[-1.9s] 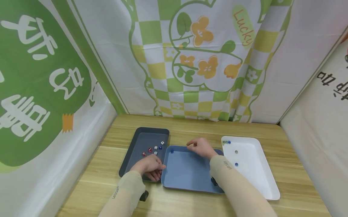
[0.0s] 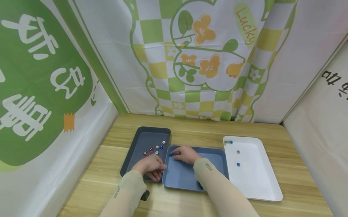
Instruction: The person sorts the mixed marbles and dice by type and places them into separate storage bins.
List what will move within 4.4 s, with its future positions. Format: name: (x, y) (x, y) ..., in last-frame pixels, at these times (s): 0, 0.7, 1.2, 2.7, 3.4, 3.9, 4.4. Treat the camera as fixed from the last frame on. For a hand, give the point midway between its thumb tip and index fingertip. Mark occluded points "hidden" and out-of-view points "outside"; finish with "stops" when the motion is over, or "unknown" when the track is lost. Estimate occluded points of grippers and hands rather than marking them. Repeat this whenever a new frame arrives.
blue glass marble: (171, 154) (172, 155) (172, 155) (230, 138) (242, 142) (244, 146) (245, 148)
right hand: (168, 155) (166, 157) (168, 156) (223, 137) (235, 141) (238, 147) (239, 149)

